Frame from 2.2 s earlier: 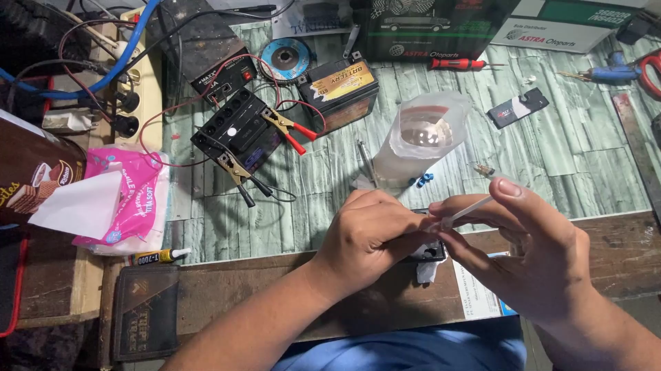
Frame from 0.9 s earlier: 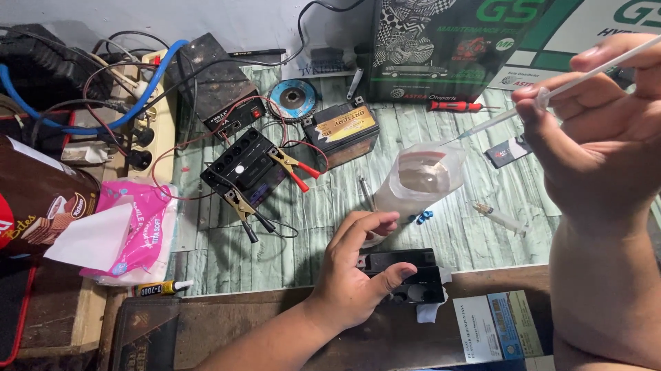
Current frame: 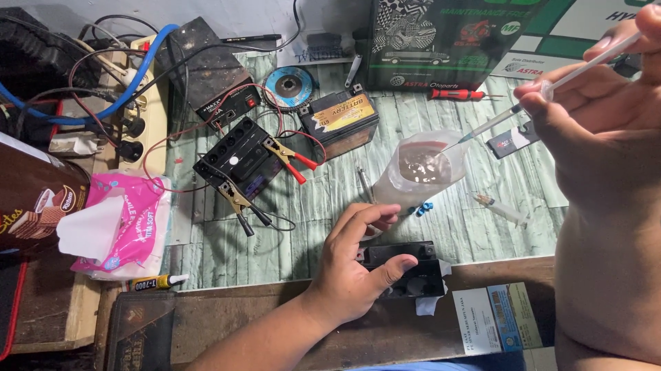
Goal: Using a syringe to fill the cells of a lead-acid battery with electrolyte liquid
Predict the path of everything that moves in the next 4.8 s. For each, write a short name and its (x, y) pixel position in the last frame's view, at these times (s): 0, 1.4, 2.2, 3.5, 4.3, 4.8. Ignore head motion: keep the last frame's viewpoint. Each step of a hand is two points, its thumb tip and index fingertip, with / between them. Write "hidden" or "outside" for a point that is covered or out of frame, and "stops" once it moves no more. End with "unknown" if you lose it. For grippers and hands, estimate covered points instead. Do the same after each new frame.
thin clear syringe with white plunger: (537, 97) (524, 116) (487, 273) (456, 260) stops
left hand: (409, 258)/(397, 211) (409, 258)/(397, 211) (457, 275)/(465, 263) (447, 272)/(459, 259) stops
right hand: (525, 96)/(635, 19) (537, 104)/(586, 86) (483, 275)/(516, 258) (466, 267)/(476, 246) (475, 256)/(483, 248) (480, 254)/(490, 248)

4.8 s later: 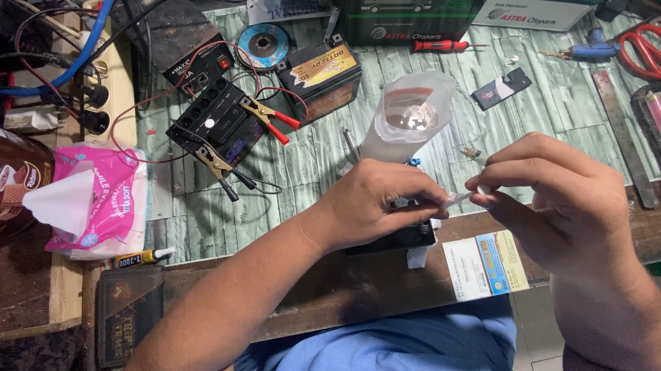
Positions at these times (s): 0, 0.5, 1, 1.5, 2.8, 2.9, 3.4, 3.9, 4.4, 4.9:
thin clear syringe with white plunger: (450, 203) (452, 202) (454, 200) (455, 199) (590, 118) (566, 91) (471, 77) (470, 75) (469, 76) (463, 76)
left hand: (439, 216)/(447, 203) (442, 217)/(449, 206) (441, 217)/(448, 205) (443, 218)/(447, 208) (536, 144)/(554, 114) (522, 121)/(544, 87) (459, 97)/(467, 78) (458, 98)/(464, 79) (459, 97)/(465, 80) (456, 91)/(466, 75)
right hand: (473, 193)/(482, 186) (482, 191)/(494, 181) (494, 185)/(501, 172) (510, 181)/(517, 169) unknown

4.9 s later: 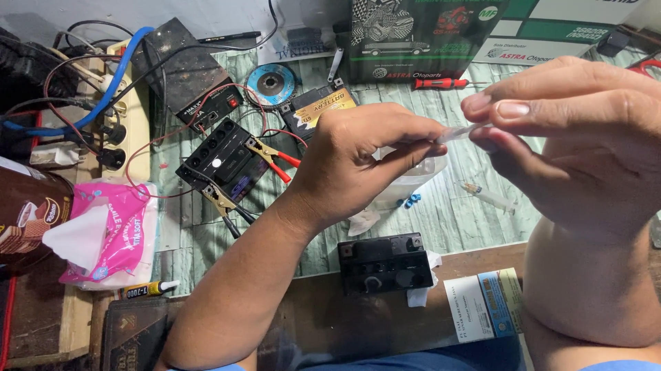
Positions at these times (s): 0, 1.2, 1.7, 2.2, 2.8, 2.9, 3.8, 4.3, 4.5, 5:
thin clear syringe with white plunger: (444, 137) (438, 138) (499, 224) (466, 254) (458, 258) (453, 256) (443, 257) stops
left hand: (439, 149)/(448, 136) (439, 150)/(444, 136) (475, 233)/(485, 211) (454, 266)/(462, 253) (449, 267)/(462, 254) (446, 266)/(453, 254) (428, 265)/(424, 258) (431, 263)/(424, 257) (429, 261)/(429, 259) (428, 261)/(430, 260)
right hand: (473, 127)/(509, 119) (447, 141)/(461, 132) (516, 234)/(542, 229) (479, 262)/(486, 251) (471, 263)/(482, 251) (466, 267)/(476, 253) (457, 267)/(458, 257) (468, 268)/(470, 257) (475, 265)/(475, 255) (486, 269)/(481, 259)

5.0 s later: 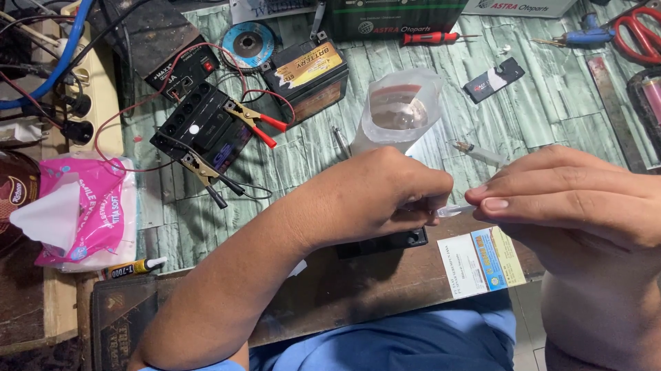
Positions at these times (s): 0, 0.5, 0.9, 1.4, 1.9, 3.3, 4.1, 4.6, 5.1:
thin clear syringe with white plunger: (442, 212) (444, 212) (444, 212) (444, 212) (451, 214) (430, 78) (426, 78) (421, 77) (415, 82)
left hand: (425, 218)/(426, 215) (428, 221)/(420, 214) (433, 221)/(418, 211) (434, 219)/(419, 212) (440, 228)/(426, 217) (426, 102)/(432, 80) (423, 98)/(428, 76) (423, 97)/(425, 76) (414, 91)/(423, 73)
right hand: (487, 216)/(481, 207) (499, 209)/(497, 207) (500, 207)/(508, 209) (508, 214)/(517, 212) (524, 231)/(536, 224) (472, 63)/(506, 48) (459, 60)/(475, 50) (454, 54)/(455, 54) (435, 66)/(432, 68)

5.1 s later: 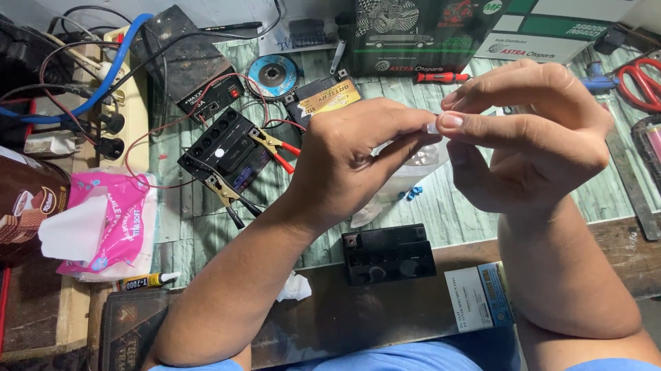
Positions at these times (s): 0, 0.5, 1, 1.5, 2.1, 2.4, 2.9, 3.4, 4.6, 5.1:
thin clear syringe with white plunger: (430, 130) (488, 196) (478, 249) (471, 245) (450, 245) (448, 248) (439, 250) (446, 246) stops
left hand: (428, 137)/(437, 123) (472, 207)/(480, 184) (474, 264)/(472, 252) (465, 255)/(473, 242) (452, 257)/(443, 248) (451, 258)/(435, 249) (436, 254)/(430, 248) (435, 251)/(430, 244) stops
right hand: (449, 118)/(446, 119) (500, 200)/(525, 190) (492, 243)/(508, 232) (486, 251)/(498, 236) (463, 253)/(465, 241) (460, 257)/(461, 246) (460, 261)/(458, 246) (461, 254)/(460, 243) (485, 250)/(481, 241) (501, 253)/(487, 239)

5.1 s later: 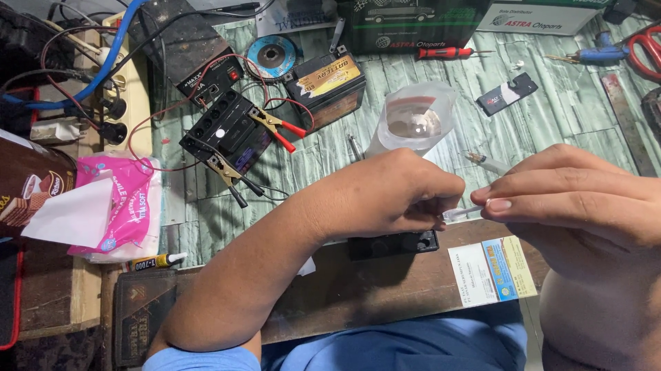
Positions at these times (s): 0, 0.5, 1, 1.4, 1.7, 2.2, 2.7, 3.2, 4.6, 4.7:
thin clear syringe with white plunger: (449, 215) (450, 215) (450, 213) (449, 215) (463, 214) (474, 108) (440, 80) (442, 80) (430, 83) (433, 87)
left hand: (433, 223)/(431, 215) (433, 224)/(431, 214) (434, 220)/(427, 212) (435, 220)/(428, 214) (452, 228)/(440, 217) (462, 131)/(478, 102) (434, 104)/(440, 80) (434, 100)/(440, 88) (438, 104)/(444, 78) (439, 105)/(444, 81)
right hand: (502, 219)/(488, 205) (504, 217)/(498, 204) (506, 218)/(509, 209) (503, 223)/(502, 212) (548, 215)/(552, 203) (511, 123)/(634, 66) (454, 80)/(511, 23) (440, 92)/(502, 12) (427, 88)/(449, 65) (429, 91)/(449, 72)

